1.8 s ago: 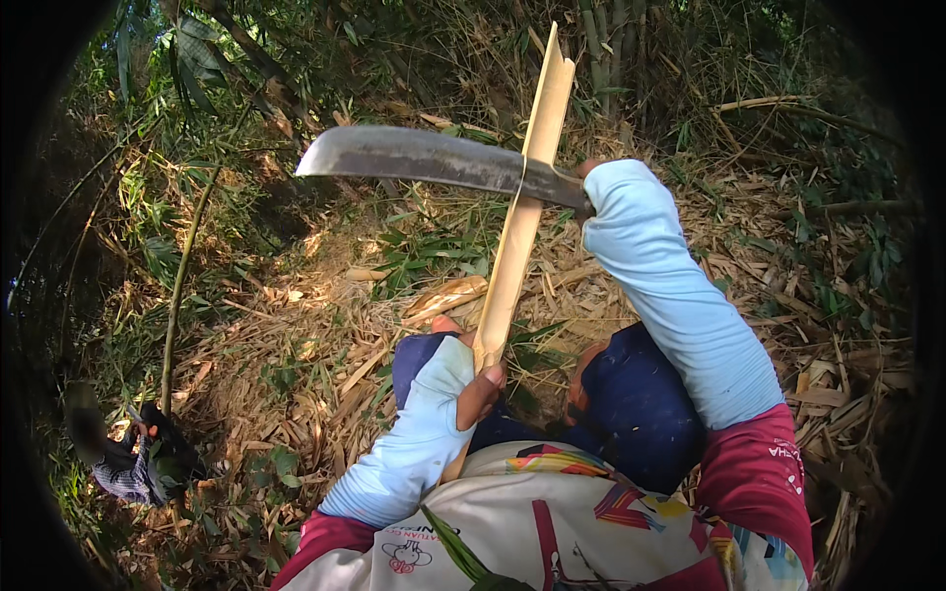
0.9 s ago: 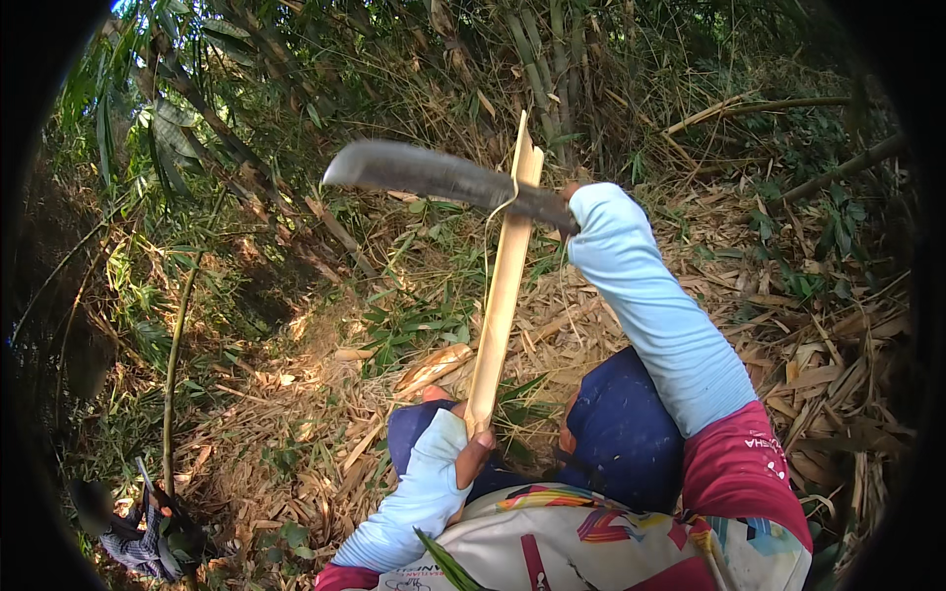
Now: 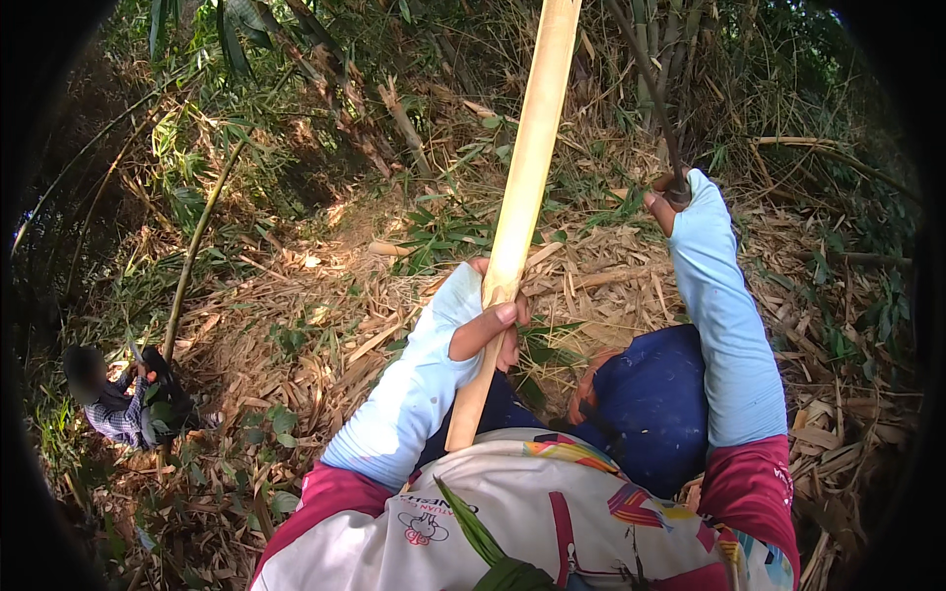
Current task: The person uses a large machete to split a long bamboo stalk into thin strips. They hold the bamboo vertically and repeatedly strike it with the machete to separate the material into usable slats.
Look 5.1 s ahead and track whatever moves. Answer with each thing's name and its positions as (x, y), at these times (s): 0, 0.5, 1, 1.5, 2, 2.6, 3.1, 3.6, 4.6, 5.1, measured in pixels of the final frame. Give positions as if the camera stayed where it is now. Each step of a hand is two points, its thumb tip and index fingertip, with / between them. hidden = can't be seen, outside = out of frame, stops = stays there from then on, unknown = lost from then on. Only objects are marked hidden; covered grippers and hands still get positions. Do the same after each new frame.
large steel machete: (653, 92) (471, 305) (463, 324) (466, 320) (467, 308) (468, 320) (471, 314) (467, 306) stops
split bamboo slat: (522, 204) (506, 216) (508, 224) (508, 228) (506, 226) (514, 226) (510, 229) (500, 234) (518, 233) (505, 234)
left hand: (516, 305)/(509, 273) (518, 314)/(495, 253) (540, 335)/(493, 267) (541, 331)/(497, 274) (538, 320)/(510, 293) (537, 328)/(509, 295) (540, 323)/(511, 307) (539, 317)/(512, 294) (542, 317)/(518, 295) (540, 320)/(503, 276)
right hand: (648, 199)/(660, 191) (576, 292)/(573, 280) (568, 297)/(563, 282) (567, 297)/(566, 280) (566, 291)/(570, 276) (568, 295)/(568, 282) (561, 283)/(575, 271) (571, 299)/(567, 281) (574, 286)/(569, 274) (570, 299)/(562, 284)

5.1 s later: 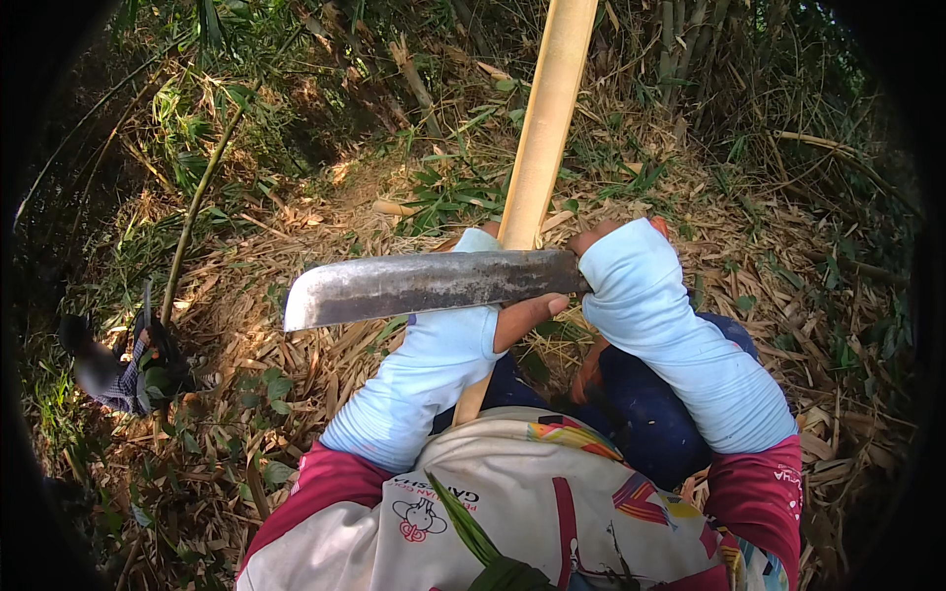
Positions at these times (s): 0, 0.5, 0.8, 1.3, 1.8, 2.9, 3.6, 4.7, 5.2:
large steel machete: (476, 278) (481, 276) (488, 270) (482, 273) (484, 279) (492, 265) (504, 240) (704, 108) (642, 78)
split bamboo slat: (528, 199) (538, 202) (538, 201) (545, 199) (558, 197) (552, 193) (545, 190) (510, 245) (491, 196)
left hand: (561, 299)/(522, 246) (557, 304)/(529, 259) (567, 295)/(546, 272) (564, 296)/(546, 265) (566, 294)/(558, 275) (558, 287)/(546, 255) (562, 265)/(541, 245) (502, 328)/(497, 310) (487, 254)/(493, 224)
right hand: (592, 278)/(585, 260) (595, 273)/(590, 257) (600, 262)/(596, 248) (593, 278)/(586, 258) (592, 274)/(587, 253) (599, 258)/(596, 241) (605, 235)/(605, 224) (720, 175)/(725, 169) (653, 185)/(669, 171)

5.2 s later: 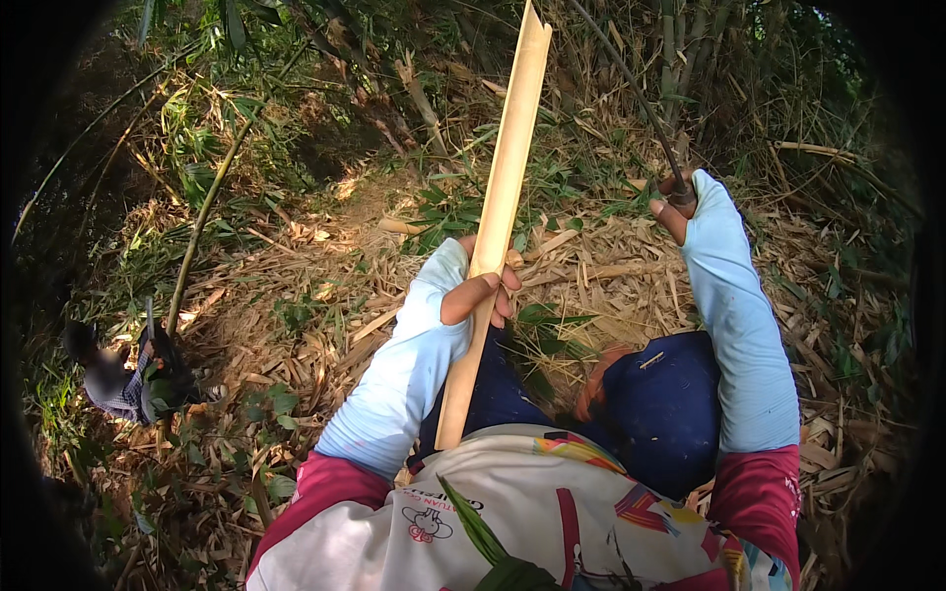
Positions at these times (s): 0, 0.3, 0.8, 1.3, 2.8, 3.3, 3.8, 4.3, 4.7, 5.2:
large steel machete: (643, 100) (593, 122) (517, 209) (480, 296) (485, 327) (482, 329) (482, 332) (482, 320) (485, 301) (473, 297)
split bamboo slat: (497, 222) (498, 207) (515, 173) (529, 199) (566, 227) (568, 227) (569, 230) (564, 226) (554, 218) (541, 216)
left hand: (493, 278)/(498, 249) (499, 264)/(494, 228) (510, 269)/(503, 234) (529, 253)/(521, 211) (588, 341)/(545, 231) (593, 337)/(553, 231) (591, 346)/(538, 233) (589, 342)/(532, 236) (582, 323)/(522, 239) (580, 321)/(519, 231)
right hand: (654, 207)/(669, 192) (622, 226)/(639, 214) (600, 260)/(609, 238) (598, 300)/(601, 277) (600, 293)/(598, 278) (595, 304)/(592, 282) (595, 306)/(596, 281) (596, 298)/(597, 279) (597, 279)/(597, 270) (585, 296)/(580, 276)

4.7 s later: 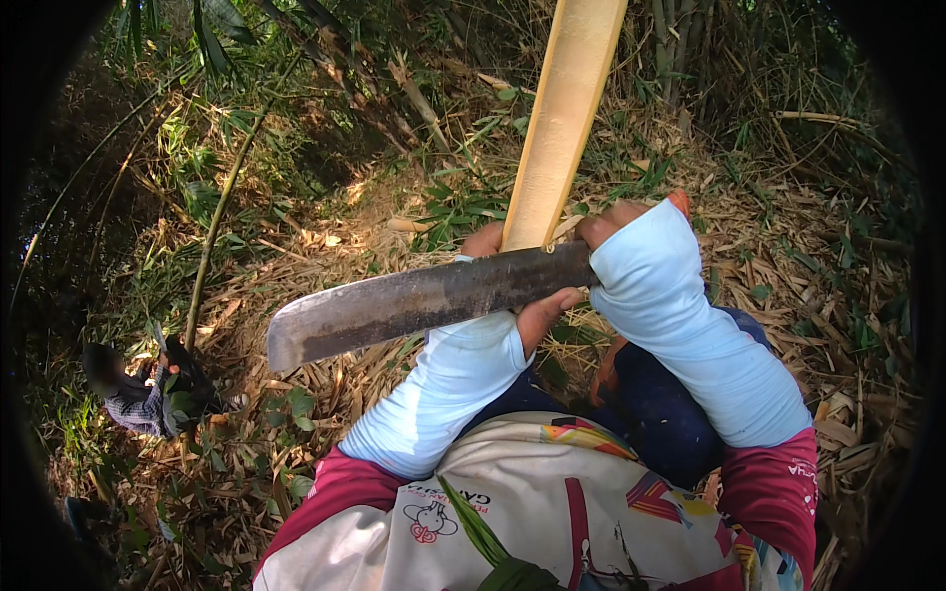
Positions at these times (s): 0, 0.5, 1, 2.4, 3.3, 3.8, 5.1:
left hand: (574, 303)/(507, 223) (571, 301)/(506, 215) (575, 306)/(508, 210) (577, 309)/(517, 214) (581, 304)/(521, 225) (579, 309)/(520, 229) (578, 304)/(530, 239)
right hand: (589, 258)/(588, 249) (581, 277)/(574, 257) (584, 279)/(576, 257) (584, 281)/(585, 266) (588, 281)/(585, 263) (589, 285)/(583, 262) (588, 292)/(585, 264)

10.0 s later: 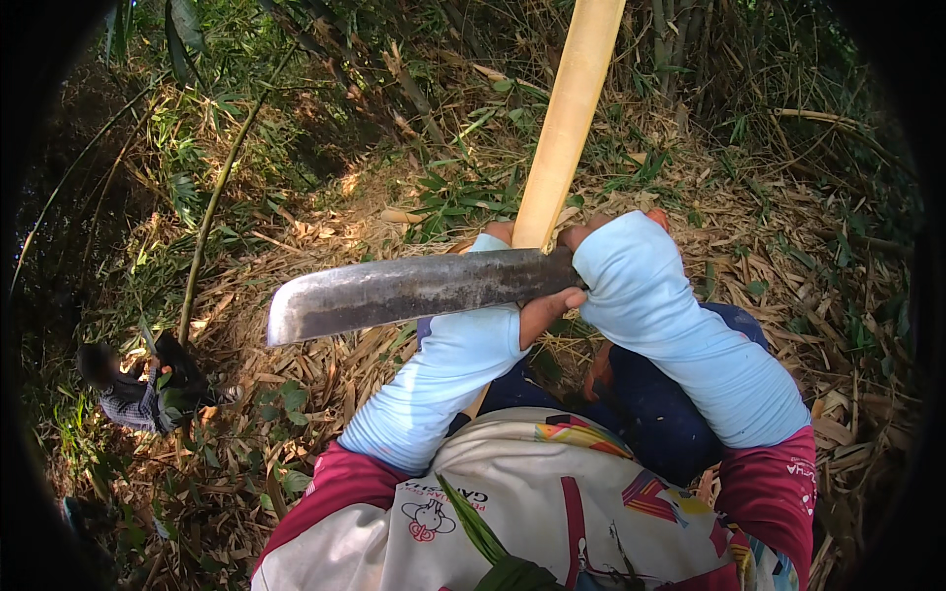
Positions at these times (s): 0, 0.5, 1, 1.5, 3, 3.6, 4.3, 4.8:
split bamboo slat: (541, 199) (531, 200) (544, 199) (528, 200) (521, 203) (533, 205) (532, 205) (517, 207)
left hand: (580, 304)/(524, 239) (574, 303)/(520, 222) (576, 302)/(525, 239) (573, 296)/(523, 230) (558, 295)/(515, 214) (560, 293)/(528, 233) (563, 290)/(535, 260) (555, 296)/(518, 242)

